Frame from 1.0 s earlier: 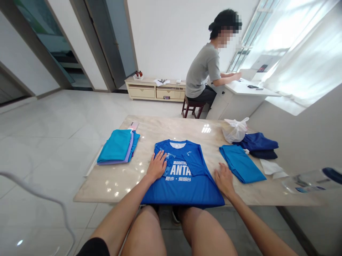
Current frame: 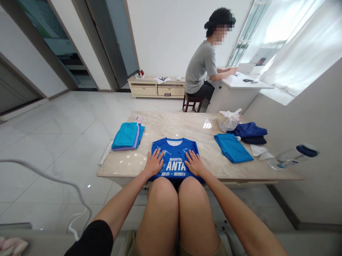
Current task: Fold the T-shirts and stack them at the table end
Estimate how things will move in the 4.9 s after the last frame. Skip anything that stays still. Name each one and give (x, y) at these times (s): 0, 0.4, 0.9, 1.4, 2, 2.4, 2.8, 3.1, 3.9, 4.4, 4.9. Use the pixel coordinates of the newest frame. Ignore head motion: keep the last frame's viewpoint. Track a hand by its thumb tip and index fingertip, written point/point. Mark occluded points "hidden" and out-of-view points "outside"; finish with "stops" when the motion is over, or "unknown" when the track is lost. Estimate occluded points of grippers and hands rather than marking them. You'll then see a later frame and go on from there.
royal blue ANTA marathon T-shirt: (175, 166) (174, 166) (175, 167) (175, 167) (174, 139) (173, 138) (173, 139) (172, 141) (173, 145) (174, 144) (173, 147)
left hand: (162, 160)/(164, 151) (160, 165)/(163, 156) (154, 151)/(151, 146) (159, 154)/(155, 152) (158, 107)/(154, 107) (151, 142)/(154, 141) (148, 147)/(150, 148) (156, 148)/(156, 145) (169, 159)/(171, 153) (164, 157)/(166, 150) (161, 166)/(164, 161)
right hand: (185, 161)/(186, 153) (185, 167)/(185, 158) (196, 152)/(195, 148) (191, 155)/(194, 151) (194, 105)/(196, 108) (195, 142)/(193, 143) (197, 148)/(195, 149) (192, 148)/(188, 144) (194, 148)/(193, 143) (195, 143)/(195, 139) (199, 163)/(194, 159)

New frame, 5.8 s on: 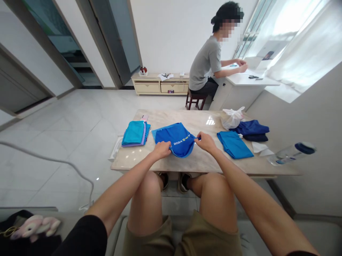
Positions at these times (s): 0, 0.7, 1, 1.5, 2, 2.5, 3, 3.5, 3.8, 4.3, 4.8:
left hand: (168, 150)/(170, 148) (162, 156)/(168, 156) (162, 159)/(168, 161) (170, 155)/(177, 154) (161, 161)/(168, 161) (160, 157)/(167, 157) (161, 153)/(167, 152) (168, 155)/(169, 152) (168, 152)/(168, 153) (159, 152)/(166, 151) (158, 152)/(166, 150)
right hand: (196, 140)/(197, 139) (195, 152)/(190, 153) (198, 151)/(192, 151) (197, 148)/(192, 148) (193, 146)/(187, 147) (197, 150)/(192, 150) (195, 148)/(190, 149) stops

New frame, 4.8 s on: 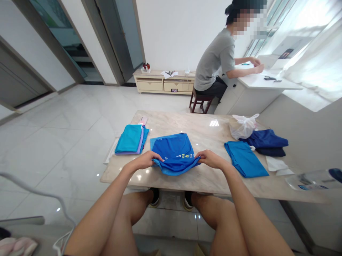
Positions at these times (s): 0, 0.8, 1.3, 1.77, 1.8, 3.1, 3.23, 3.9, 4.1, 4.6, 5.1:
royal blue ANTA marathon T-shirt: (174, 154) (176, 165) (176, 161) (175, 158) (175, 158) (179, 164) (179, 163) (176, 162) stops
left hand: (154, 165)/(164, 164) (152, 180)/(153, 180) (162, 149)/(161, 153) (157, 155)/(153, 150) (157, 155)/(153, 151) (166, 172)/(166, 168) (167, 173)/(168, 169) (203, 181)/(196, 174) (200, 177)/(199, 175) (200, 174)/(197, 171) (195, 170)/(193, 168)
right hand: (199, 161)/(193, 161) (203, 180)/(200, 177) (197, 152)/(198, 158) (193, 157)/(196, 156) (193, 158)/(196, 157) (195, 165)/(201, 169) (195, 165)/(201, 168) (194, 162)/(198, 164) (193, 161)/(198, 165) (197, 157)/(199, 159) (192, 155)/(193, 159)

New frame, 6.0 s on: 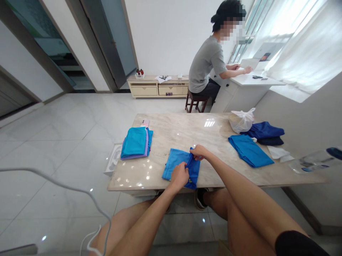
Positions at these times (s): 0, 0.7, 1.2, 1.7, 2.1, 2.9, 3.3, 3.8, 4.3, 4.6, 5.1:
royal blue ANTA marathon T-shirt: (181, 165) (181, 165) (180, 164) (180, 164) (180, 165) (179, 168) (180, 166) (183, 154) (169, 159) (156, 159) (168, 172)
left hand: (186, 169)/(187, 165) (184, 171)/(182, 170) (185, 172)/(185, 174) (183, 173)/(183, 176) (178, 169)/(177, 173) (177, 175)/(173, 174) (176, 169)/(176, 167) (180, 163)/(179, 154) (166, 149)/(169, 149) (147, 161)/(154, 153) (168, 164)/(163, 155)
right hand: (191, 154)/(192, 156) (189, 151)/(190, 154) (187, 150)/(189, 154) (187, 151)/(190, 155) (178, 149)/(182, 154) (185, 174)/(193, 177) (186, 175)/(191, 175) (185, 152)/(184, 154) (192, 142)/(195, 146) (180, 151)/(181, 149) (181, 160)/(171, 161)

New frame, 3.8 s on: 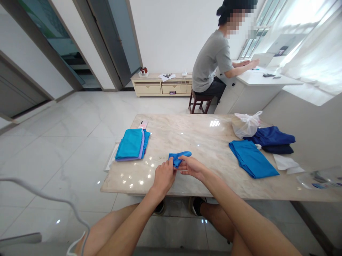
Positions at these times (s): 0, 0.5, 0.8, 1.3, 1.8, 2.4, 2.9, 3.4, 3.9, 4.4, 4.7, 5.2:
royal blue ANTA marathon T-shirt: (178, 159) (162, 165) (146, 165) (157, 180) (168, 181) (147, 189) (124, 146) (129, 143) stops
turquoise blue T-shirt: (253, 159) (253, 159) (253, 159) (253, 159) (253, 159) (253, 159) (253, 159) (253, 159) (253, 159) (253, 159) (252, 157) (242, 161)
left hand: (172, 169)/(172, 160) (155, 157)/(160, 156) (129, 171)/(139, 161) (152, 175)/(149, 164) (162, 172)/(162, 169) (150, 182)/(148, 179) (119, 135)/(115, 135) (129, 162)/(126, 166) (189, 161)/(186, 158) (191, 174)/(188, 171) (198, 175)/(194, 172) (199, 181)/(194, 176)
right hand: (177, 159)/(176, 161) (183, 151)/(187, 154) (168, 160)/(171, 157) (166, 171)/(157, 172) (172, 168)/(168, 170) (170, 171)/(172, 167) (173, 168)/(176, 166) (168, 172)/(171, 168) (189, 165)/(192, 164) (235, 160)/(236, 157) (241, 164)/(245, 163) (229, 165)/(226, 163)

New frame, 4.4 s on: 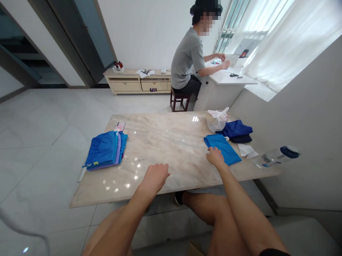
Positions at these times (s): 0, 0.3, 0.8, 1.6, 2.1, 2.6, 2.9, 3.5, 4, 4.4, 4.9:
turquoise blue T-shirt: (223, 148) (222, 149) (215, 153) (170, 167) (172, 166) (166, 161) (157, 159) (151, 157) (158, 152) (162, 134) (163, 164)
left hand: (168, 173)/(166, 171) (174, 173)/(171, 171) (175, 178)/(171, 175) (155, 173)/(152, 170) (156, 172)/(153, 169) (144, 156)/(145, 157) (152, 150)/(153, 145) (147, 139)/(145, 144) (125, 139)/(123, 140) (132, 133)/(135, 131) (139, 175)/(137, 180)
right hand: (209, 154)/(209, 150) (214, 156)/(217, 155) (204, 158)/(202, 156) (174, 173)/(172, 170) (166, 173)/(167, 168) (167, 153)/(167, 155) (161, 144)/(162, 146) (151, 161)/(150, 146) (177, 143)/(173, 141) (191, 134)/(185, 125) (182, 175)/(185, 176)

